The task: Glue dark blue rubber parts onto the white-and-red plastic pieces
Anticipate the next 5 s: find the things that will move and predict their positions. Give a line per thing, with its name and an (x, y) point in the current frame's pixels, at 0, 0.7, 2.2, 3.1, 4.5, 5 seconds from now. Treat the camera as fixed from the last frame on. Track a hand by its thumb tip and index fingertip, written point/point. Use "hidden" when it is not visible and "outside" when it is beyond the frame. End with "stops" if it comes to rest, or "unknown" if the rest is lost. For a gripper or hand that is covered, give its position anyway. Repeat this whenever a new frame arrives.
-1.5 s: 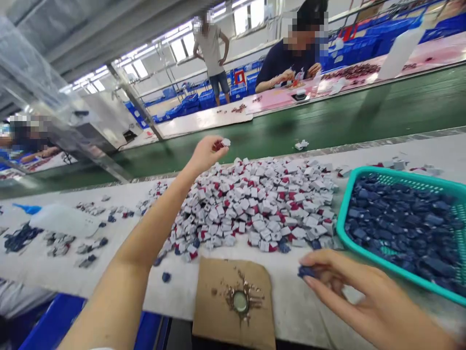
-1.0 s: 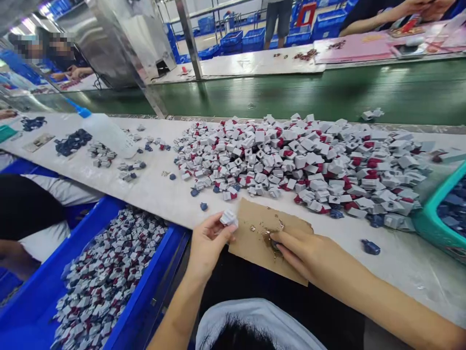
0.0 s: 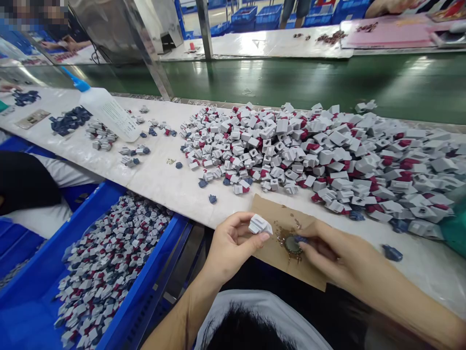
white plastic piece: (260, 226) (290, 251) (308, 270) (332, 293) hidden hidden
dark blue rubber part: (299, 240) (319, 248) (332, 266) (345, 283) hidden hidden
left hand: (271, 235)/(262, 222) (308, 263)/(298, 243) (304, 259)/(313, 261) (313, 268)/(317, 280) (269, 83)/(263, 80) (250, 48)/(242, 65)
right hand: (304, 244)/(302, 246) (322, 254)/(325, 246) (435, 256)/(369, 201) (328, 196)/(290, 225) unknown

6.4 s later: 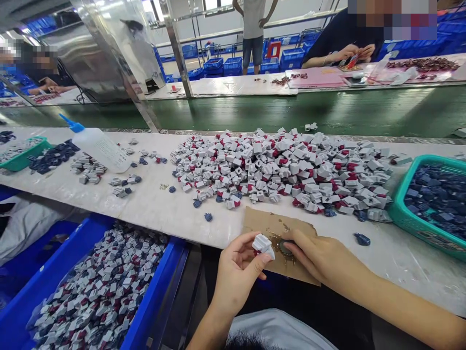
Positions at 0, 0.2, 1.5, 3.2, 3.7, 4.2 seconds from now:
white plastic piece: (263, 245) (260, 242) (281, 266) hidden hidden hidden
dark blue rubber part: (286, 246) (285, 245) (291, 256) hidden hidden hidden
white plastic piece: hidden hidden hidden (239, 130) (229, 125) (212, 118)
left hand: (270, 253)/(261, 235) (267, 249)/(259, 234) (275, 264)/(280, 255) unknown
right hand: (292, 243)/(289, 245) (294, 246)/(291, 250) (317, 262)/(324, 282) unknown

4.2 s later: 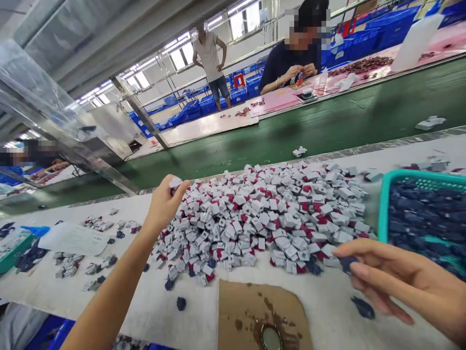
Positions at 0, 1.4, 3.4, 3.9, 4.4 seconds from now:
white plastic piece: (175, 183) (246, 338) hidden hidden hidden
white plastic piece: hidden hidden (232, 164) (216, 167) (197, 323)
left hand: (188, 183)/(182, 191) outside/(223, 336) (239, 162)/(235, 159) (227, 161)/(221, 165) (202, 327)/(199, 310)

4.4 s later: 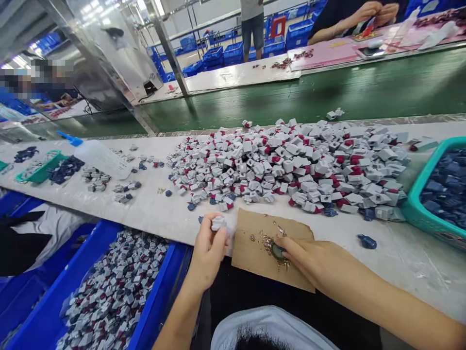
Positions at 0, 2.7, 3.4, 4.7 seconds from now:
white plastic piece: hidden (188, 117) (237, 235) (258, 247)
dark blue rubber part: hidden (397, 210) (275, 249) (267, 243)
left hand: (227, 226)/(222, 219) (199, 117)/(190, 109) (235, 236)/(235, 218) (269, 256)/(257, 243)

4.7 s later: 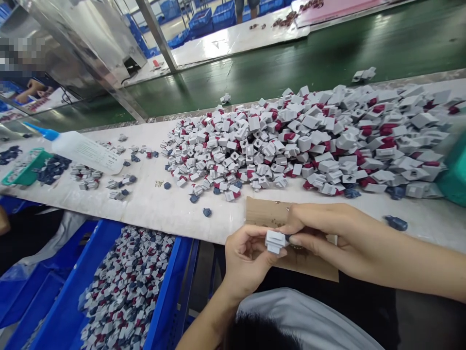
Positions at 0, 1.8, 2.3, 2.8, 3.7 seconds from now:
white plastic piece: hidden hidden (166, 102) (224, 250) (240, 247)
dark blue rubber part: hidden hidden (420, 205) (315, 256) hidden
left hand: (290, 252)/(273, 236) (206, 85)/(202, 81) (175, 103)/(171, 100) (228, 255)/(226, 239) (246, 252)/(239, 229)

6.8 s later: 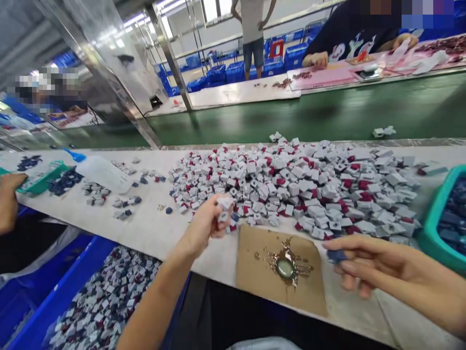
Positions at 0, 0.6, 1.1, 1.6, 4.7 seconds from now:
white plastic piece: (225, 208) (242, 265) (253, 276) (258, 272) hidden
dark blue rubber part: (336, 256) (282, 268) (268, 270) (267, 273) hidden
left hand: (229, 208)/(229, 206) (248, 276)/(242, 257) (266, 289)/(254, 272) (274, 283)/(261, 273) (249, 272)/(248, 255)
right hand: (344, 256)/(326, 247) (284, 269)/(294, 280) (270, 275)/(276, 279) (268, 273)/(276, 283) (287, 271)/(289, 278)

